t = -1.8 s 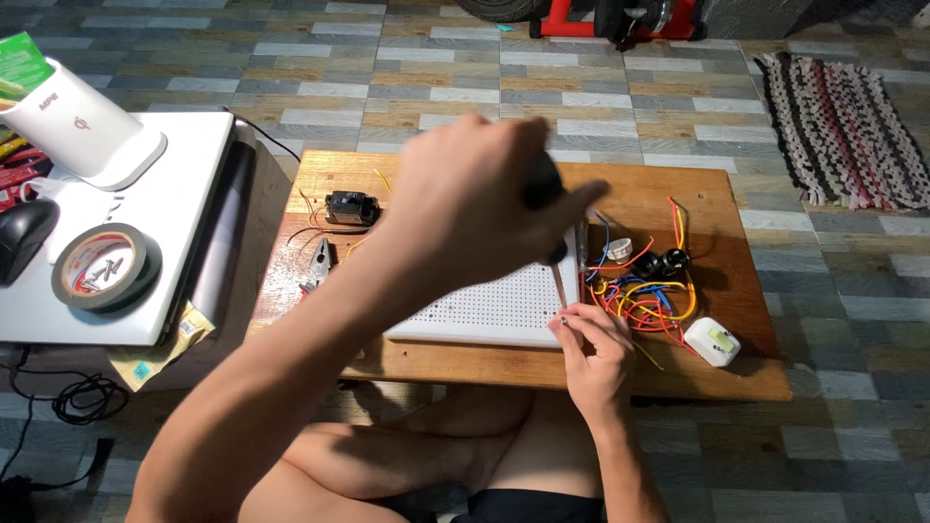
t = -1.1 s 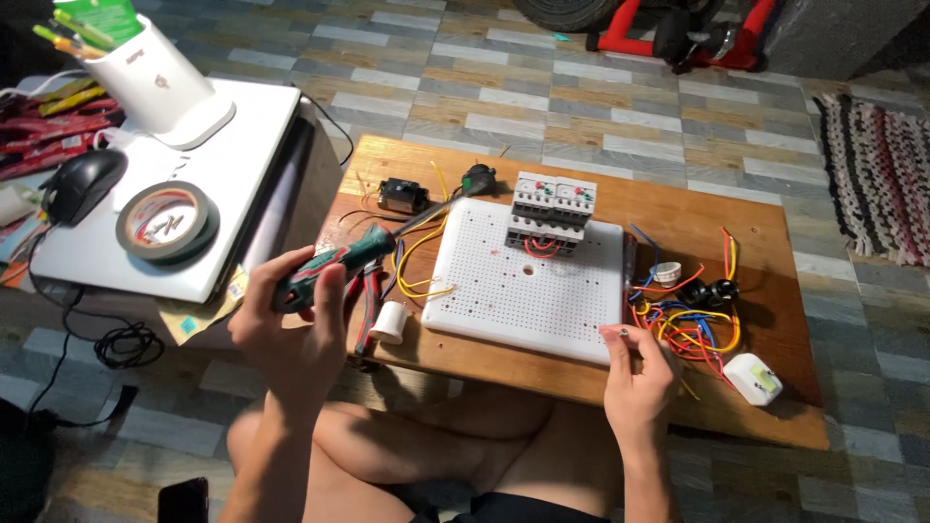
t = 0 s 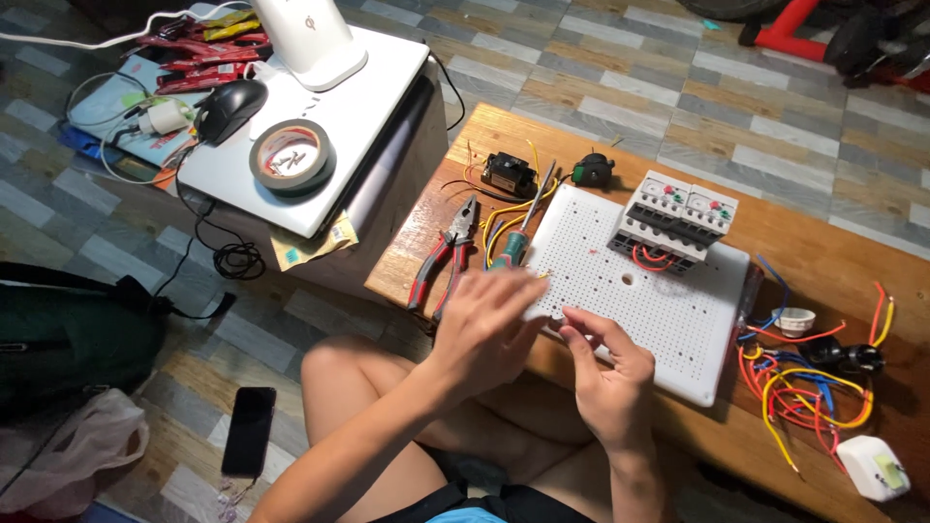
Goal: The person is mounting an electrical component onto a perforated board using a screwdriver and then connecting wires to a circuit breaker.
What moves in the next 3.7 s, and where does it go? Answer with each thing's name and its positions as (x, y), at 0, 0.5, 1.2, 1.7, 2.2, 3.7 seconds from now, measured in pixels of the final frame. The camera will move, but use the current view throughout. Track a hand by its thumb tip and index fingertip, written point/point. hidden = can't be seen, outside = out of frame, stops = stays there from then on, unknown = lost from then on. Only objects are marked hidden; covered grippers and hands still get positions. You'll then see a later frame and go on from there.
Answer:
green and red screwdriver: (516, 244) (516, 244) (516, 244) (516, 244) (516, 244) (784, 242)
black circuit breaker: (509, 173) (509, 173) (509, 173) (513, 172) (470, 179) (549, 298)
left hand: (538, 318)/(544, 279) (329, 154)/(336, 155) (371, 158)/(362, 142) (494, 185)/(517, 157) (469, 198)/(476, 176) (548, 319)/(571, 286)
right hand: (564, 334)/(566, 310) (654, 350)/(670, 330) (649, 360)/(672, 338) (632, 362)/(666, 336) (534, 347)/(491, 296) outside

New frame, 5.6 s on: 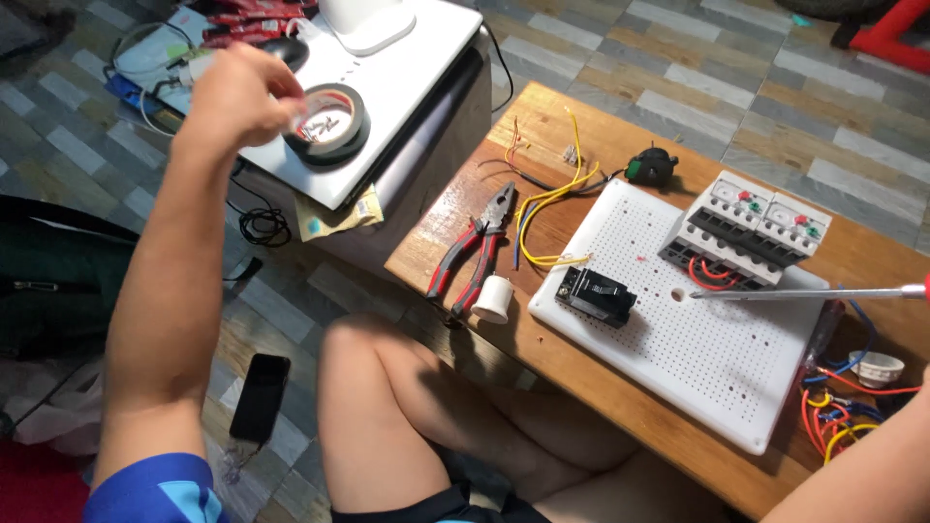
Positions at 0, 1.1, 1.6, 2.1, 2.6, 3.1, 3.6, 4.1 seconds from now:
green and red screwdriver: hidden hidden hidden (921, 283) (902, 274) (909, 277) (913, 283) outside
left hand: (302, 108)/(298, 95) (317, 103)/(333, 97) (358, 115)/(361, 104) (644, 299)/(644, 298) (653, 296)/(658, 298) (650, 294)/(654, 296) (675, 300)/(661, 313) (673, 283)/(683, 293)

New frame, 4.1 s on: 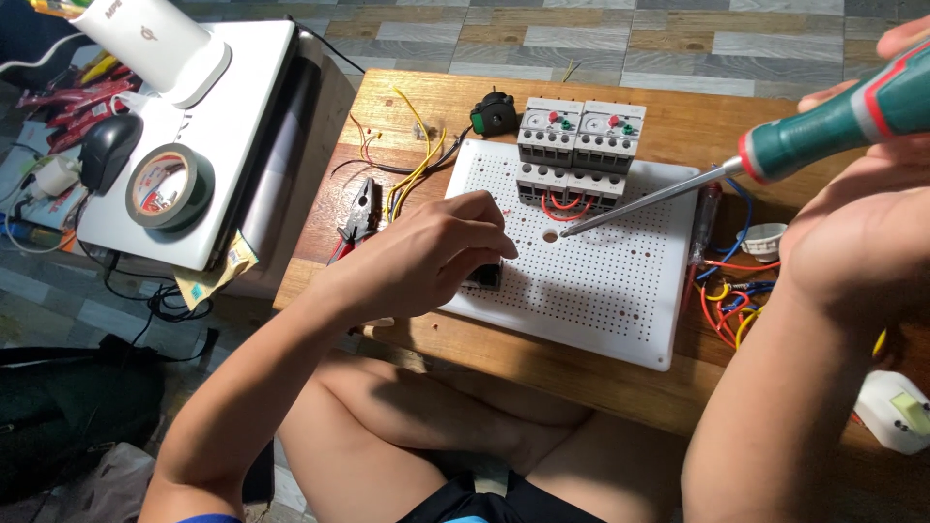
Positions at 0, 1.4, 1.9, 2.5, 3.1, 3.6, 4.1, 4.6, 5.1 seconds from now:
green and red screwdriver: (777, 150) (769, 151) (764, 154) (768, 157) (619, 202) (626, 198) (619, 196) (607, 206) (589, 219)
left hand: (494, 256)/(510, 261) (529, 297)/(526, 289) (503, 237)/(491, 263) (487, 253)/(499, 271) (476, 300)/(496, 257) (458, 296)/(481, 250) (465, 294)/(485, 250) (465, 298)/(488, 255) (465, 299)/(483, 260)
right hand: outside/(868, 87) outside/(899, 73) outside/(892, 77) outside (779, 169)/(806, 43) (788, 180)/(755, 95) (806, 171)/(789, 77) (787, 186)/(772, 73) (779, 208)/(772, 93)

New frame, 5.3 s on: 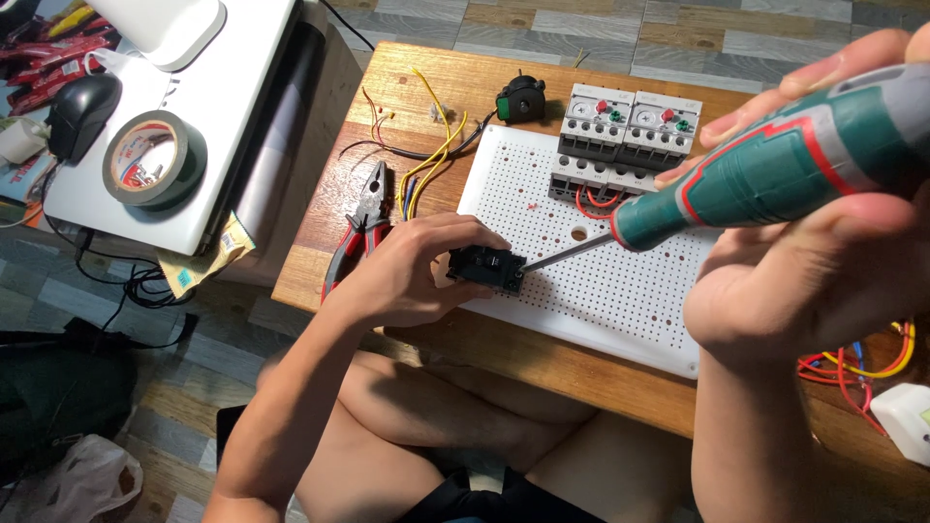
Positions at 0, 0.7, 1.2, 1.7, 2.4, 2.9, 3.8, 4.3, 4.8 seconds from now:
green and red screwdriver: (650, 216) (567, 192) (487, 208) (504, 233) (524, 226) (507, 247) (514, 230) (533, 237) (530, 220)
right hand: (866, 211)/(880, 79) (660, 112)/outside (515, 104)/outside (458, 203)/(485, 41) (494, 172)/(547, 40) (494, 238)/(565, 125) (471, 227)/(420, 134) (439, 175)/(533, 109) (403, 224)/(511, 134)

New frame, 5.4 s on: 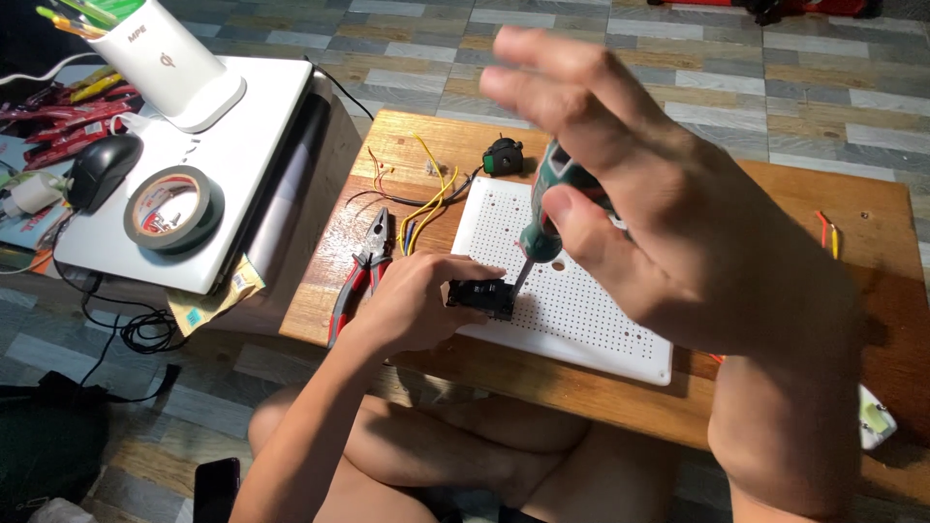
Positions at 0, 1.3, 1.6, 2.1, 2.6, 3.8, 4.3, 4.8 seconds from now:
green and red screwdriver: (542, 238) (552, 231) (558, 242) (540, 245) (542, 251) (496, 257) (510, 258) (511, 257)
left hand: (471, 321)/(498, 280) (471, 320)/(500, 277) (475, 320)/(500, 278) (473, 321)/(502, 276) (476, 324)/(502, 276) (467, 319)/(479, 303) (458, 320)/(497, 278) (438, 310)/(488, 277)
right hand: (566, 202)/(487, 88) (576, 195)/(543, 117) (516, 222)/(594, 152) (507, 214)/(530, 146) (519, 218)/(535, 154) (488, 226)/(481, 130) (499, 214)/(500, 115) (491, 212)/(496, 110)

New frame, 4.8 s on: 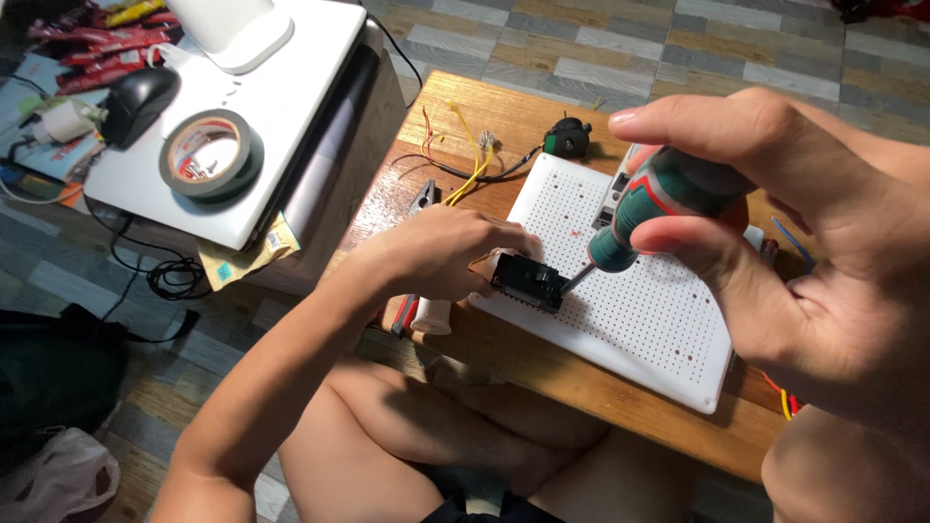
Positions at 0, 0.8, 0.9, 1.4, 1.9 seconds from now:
green and red screwdriver: (615, 245) (606, 241) (604, 245) (608, 239) (609, 226)
left hand: (475, 286)/(531, 256) (498, 293)/(515, 261) (497, 296)/(509, 266) stops
right hand: (596, 190)/(627, 65) (589, 183)/(627, 63) (602, 192)/(642, 73) (573, 196)/(617, 76) (573, 174)/(614, 24)

